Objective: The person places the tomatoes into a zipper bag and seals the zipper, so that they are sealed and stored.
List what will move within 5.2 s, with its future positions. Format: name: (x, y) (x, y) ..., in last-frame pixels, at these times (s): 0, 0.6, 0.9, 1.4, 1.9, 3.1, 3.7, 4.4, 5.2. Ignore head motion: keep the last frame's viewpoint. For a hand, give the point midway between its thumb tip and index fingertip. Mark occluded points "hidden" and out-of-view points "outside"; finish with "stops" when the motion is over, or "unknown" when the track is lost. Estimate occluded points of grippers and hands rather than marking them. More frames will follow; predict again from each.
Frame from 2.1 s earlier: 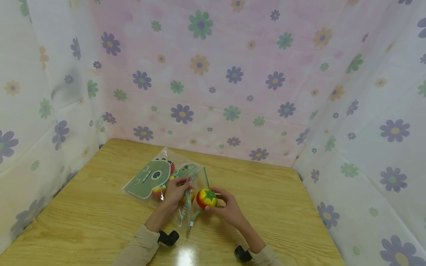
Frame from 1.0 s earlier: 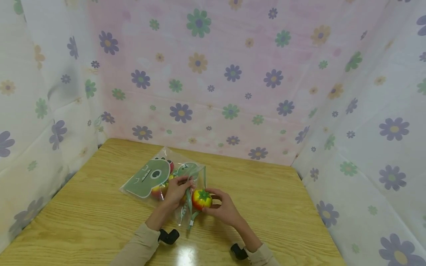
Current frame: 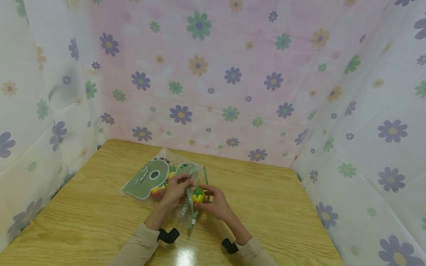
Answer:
red and yellow tomato: (197, 197) (194, 196) (193, 195) (190, 193) (189, 194) hidden (186, 195) stops
left hand: (196, 177) (194, 177) (194, 176) (195, 176) (195, 176) (200, 179) (198, 191) (191, 224) (189, 232)
right hand: (200, 196) (200, 195) (199, 193) (194, 191) (193, 192) (206, 190) (217, 179) (209, 177) (211, 174)

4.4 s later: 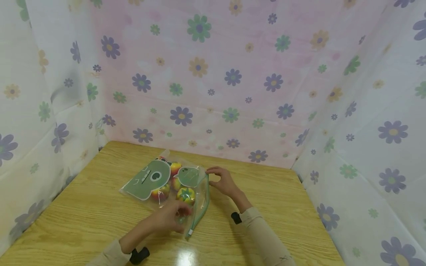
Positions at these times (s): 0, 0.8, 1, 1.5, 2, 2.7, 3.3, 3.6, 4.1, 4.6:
clear zipper bag with green print: (170, 188) (173, 187) (176, 186) (184, 184) (189, 169) (191, 176) (189, 171) (189, 172) stops
red and yellow tomato: (186, 196) (186, 196) (186, 198) (191, 186) (177, 175) (172, 185) (169, 178) (171, 180) (171, 184) (171, 184)
left hand: (192, 225) (190, 233) (191, 231) (192, 213) (163, 162) (156, 137) stops
right hand: (210, 178) (212, 176) (212, 174) (219, 165) (228, 154) (236, 144) (232, 150) (234, 147) (237, 147) (236, 144)

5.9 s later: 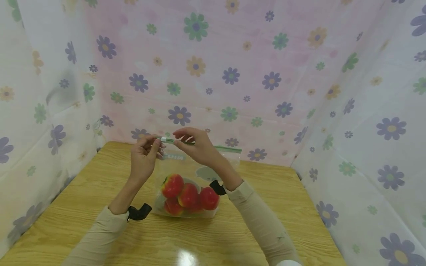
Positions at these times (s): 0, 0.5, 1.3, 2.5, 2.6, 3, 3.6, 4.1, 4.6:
clear zipper bag with green print: (193, 179) (195, 181) (193, 180) (193, 174) (193, 174) (191, 174) (188, 175) stops
red and yellow tomato: (172, 186) (174, 187) (171, 187) (169, 182) (168, 182) (167, 184) (165, 185) stops
right hand: (176, 139) (171, 143) (174, 143) (179, 138) (179, 139) (181, 140) (186, 143) (189, 144) (198, 145)

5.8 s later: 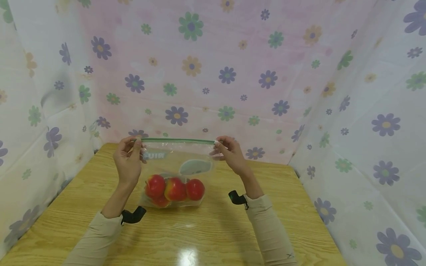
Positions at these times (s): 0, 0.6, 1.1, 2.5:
clear zipper bag with green print: (176, 172) (177, 173) (183, 175) (190, 177)
red and yellow tomato: (156, 185) (155, 186) (160, 189) (168, 189)
left hand: (143, 140) (143, 140) (146, 140) (163, 134)
right hand: (219, 144) (222, 145) (228, 146) (230, 146)

